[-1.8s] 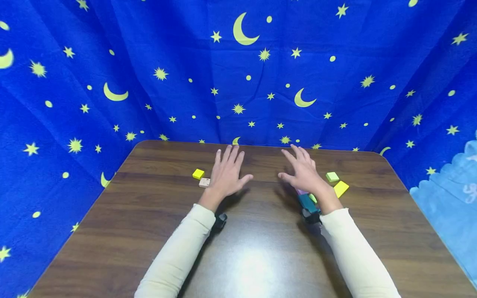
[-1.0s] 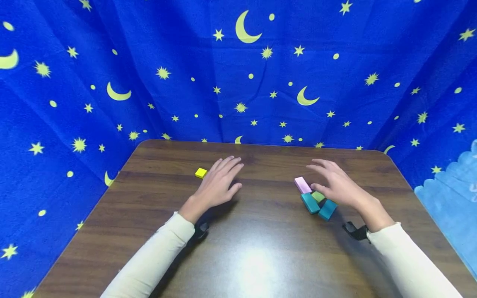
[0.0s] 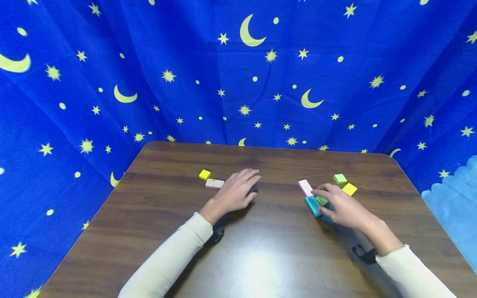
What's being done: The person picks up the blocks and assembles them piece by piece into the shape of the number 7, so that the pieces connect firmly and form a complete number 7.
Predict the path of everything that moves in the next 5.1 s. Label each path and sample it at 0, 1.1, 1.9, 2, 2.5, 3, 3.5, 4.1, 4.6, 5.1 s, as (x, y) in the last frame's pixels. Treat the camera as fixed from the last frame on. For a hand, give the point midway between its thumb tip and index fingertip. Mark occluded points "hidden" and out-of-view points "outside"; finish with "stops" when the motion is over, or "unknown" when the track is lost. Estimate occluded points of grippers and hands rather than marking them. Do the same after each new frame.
pink rectangular block: (306, 188) (306, 188) (304, 190) (304, 190) (300, 191) (300, 191) (300, 191) (295, 191) (280, 195) (267, 214)
left hand: (257, 185) (297, 185) (298, 190) (298, 190) (301, 194) (301, 194) (301, 194) (297, 193) (282, 199) (270, 219)
right hand: (314, 201) (312, 210) stops

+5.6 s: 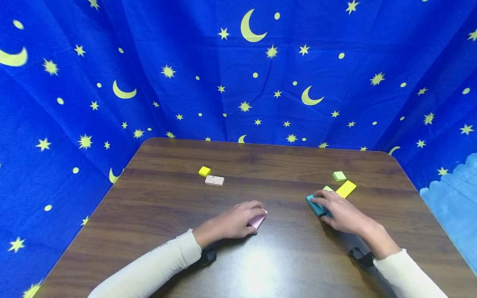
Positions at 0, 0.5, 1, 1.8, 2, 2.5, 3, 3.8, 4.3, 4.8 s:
teal rectangular block: (316, 205) (315, 205) (315, 205) (311, 205) (310, 205) (308, 205) (306, 205) (287, 198) (274, 202) (269, 205)
right hand: (314, 208) (314, 207) (314, 206) (309, 205) (308, 206) (306, 206) (304, 203) (284, 198) (270, 201) (266, 204)

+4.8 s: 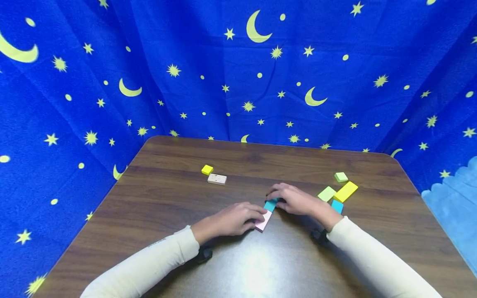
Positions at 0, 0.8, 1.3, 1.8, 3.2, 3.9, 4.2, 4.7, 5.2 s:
right hand: (268, 203) (268, 203) (268, 204) (268, 204) (316, 196) (328, 206) (332, 209) (332, 212) (330, 213)

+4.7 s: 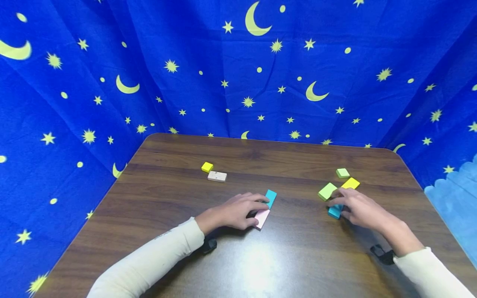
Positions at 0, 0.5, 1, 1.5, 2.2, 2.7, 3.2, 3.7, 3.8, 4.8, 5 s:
teal rectangular block: (336, 209) (334, 210) (333, 202) (319, 188) (304, 181) (289, 182) (283, 182) (277, 186) stops
right hand: (333, 209) (331, 210) (330, 203) (316, 189) (301, 181) (286, 182) (280, 183) (274, 186) stops

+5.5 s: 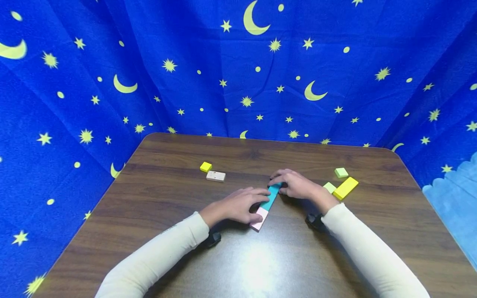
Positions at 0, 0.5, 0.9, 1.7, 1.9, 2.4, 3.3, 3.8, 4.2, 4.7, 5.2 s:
pink rectangular block: (259, 219) (258, 220) (258, 221) (257, 222) (257, 222) (257, 222) (257, 222) (257, 222) (257, 222) (256, 225) (254, 229)
right hand: (271, 188) (271, 189) (271, 188) (282, 183) (301, 182) (339, 186) (338, 188) (343, 190) (345, 191) (347, 191) (342, 182)

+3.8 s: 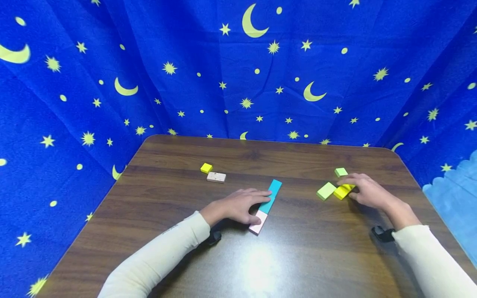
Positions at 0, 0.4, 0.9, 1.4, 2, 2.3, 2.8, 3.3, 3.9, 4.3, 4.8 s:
long yellow block: (344, 190) (346, 191) (349, 192) (345, 182) (313, 171) (306, 172) (292, 175) (284, 177) (281, 178) stops
right hand: (343, 189) (345, 191) (347, 191) (342, 182) (311, 170) (305, 170) (291, 173) (282, 176) (278, 178) stops

